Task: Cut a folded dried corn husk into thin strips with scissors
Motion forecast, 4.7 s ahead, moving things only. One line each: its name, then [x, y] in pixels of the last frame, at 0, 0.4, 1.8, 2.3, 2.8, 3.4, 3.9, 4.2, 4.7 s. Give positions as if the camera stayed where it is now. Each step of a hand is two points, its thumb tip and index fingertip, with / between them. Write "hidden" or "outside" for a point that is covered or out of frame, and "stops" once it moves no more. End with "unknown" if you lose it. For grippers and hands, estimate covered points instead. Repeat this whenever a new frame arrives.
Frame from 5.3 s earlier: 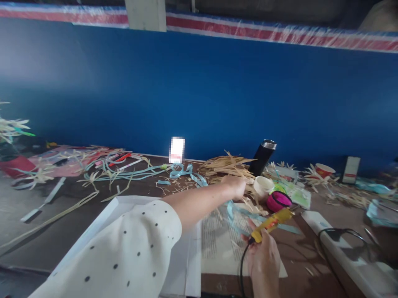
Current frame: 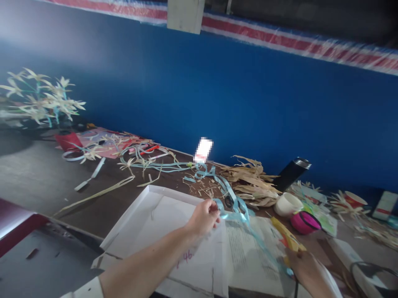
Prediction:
long light blue ribbon: [235, 210] [234, 209] [225, 174] [221, 167] [212, 183] [206, 176] [199, 172] [193, 169] [189, 186]
left hand: [219, 212]/[218, 213] [219, 211]/[218, 212] [176, 209]/[178, 195] [188, 190]/[189, 187] [205, 187]/[207, 186] [190, 170]/[191, 168] [187, 168]/[190, 164] [168, 161]/[172, 155] [176, 162]/[177, 157]

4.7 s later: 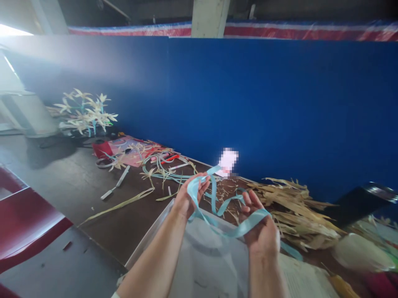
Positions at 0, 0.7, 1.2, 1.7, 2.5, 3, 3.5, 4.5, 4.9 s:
long light blue ribbon: [215, 211] [225, 212] [234, 209] [233, 210] [237, 204] [231, 209] [228, 217] [198, 120] [198, 104]
left hand: [200, 181]/[201, 174] [217, 193]/[218, 181] [225, 207]/[225, 211] [215, 191]/[221, 198] [185, 174]/[189, 169] [214, 189]/[215, 183] [211, 187]/[211, 184] [184, 77]/[184, 76] [185, 43]/[187, 32]
right hand: [258, 207]/[254, 194] [220, 205]/[216, 204] [240, 199]/[235, 192] [233, 202]/[231, 204] [260, 205]/[266, 200] [222, 209]/[219, 202] [205, 218]/[204, 195] [225, 202]/[220, 196] [223, 202]/[219, 198]

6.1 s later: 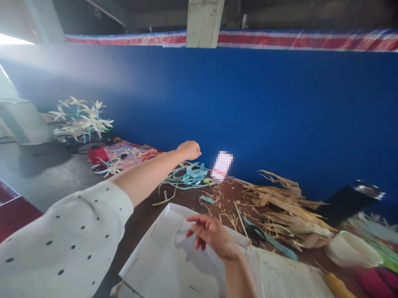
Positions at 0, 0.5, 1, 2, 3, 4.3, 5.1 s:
left hand: [201, 154]/[199, 155] [202, 195]/[206, 191] [209, 204]/[212, 198] [208, 203]/[206, 205] [210, 205]/[212, 207] [188, 194]/[197, 202] [188, 193]/[191, 193]
right hand: [194, 225]/[187, 220] [226, 202]/[219, 197] [217, 206]/[212, 202] unknown

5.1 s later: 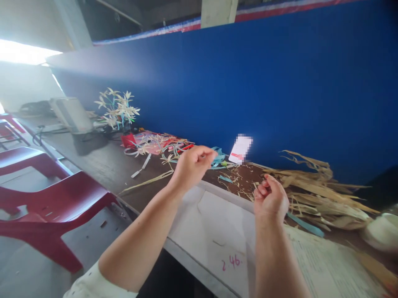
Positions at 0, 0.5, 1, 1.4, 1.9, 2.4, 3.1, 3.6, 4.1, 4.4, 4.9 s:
left hand: [213, 155]/[215, 158] [200, 198]/[202, 196] [207, 195]/[208, 196] [237, 181]/[236, 181] [232, 182]/[230, 182] [233, 181]/[232, 182] [243, 205]/[242, 203] [236, 208]/[239, 206] [241, 198]/[242, 200] [241, 190]/[243, 193] [239, 185]/[241, 189]
right hand: [268, 177]/[267, 176] [249, 176]/[248, 176] [251, 176]/[249, 176] [251, 179]/[252, 177] [255, 178]/[254, 178] [259, 178]/[255, 178] [259, 183]/[261, 179] unknown

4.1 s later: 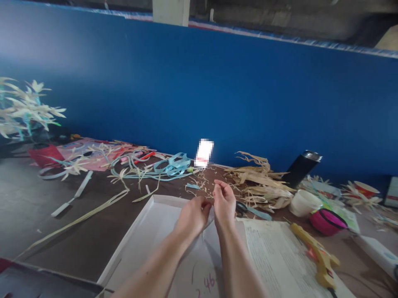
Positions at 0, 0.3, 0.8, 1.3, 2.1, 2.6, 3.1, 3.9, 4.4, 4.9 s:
left hand: [208, 206]/[209, 208] [207, 198]/[210, 200] [205, 194]/[208, 197] [208, 181]/[211, 182] [214, 192]/[216, 188] [214, 189]/[216, 186] [215, 186]/[215, 190] [214, 188]/[215, 188] [211, 188]/[213, 190] [209, 188]/[213, 188]

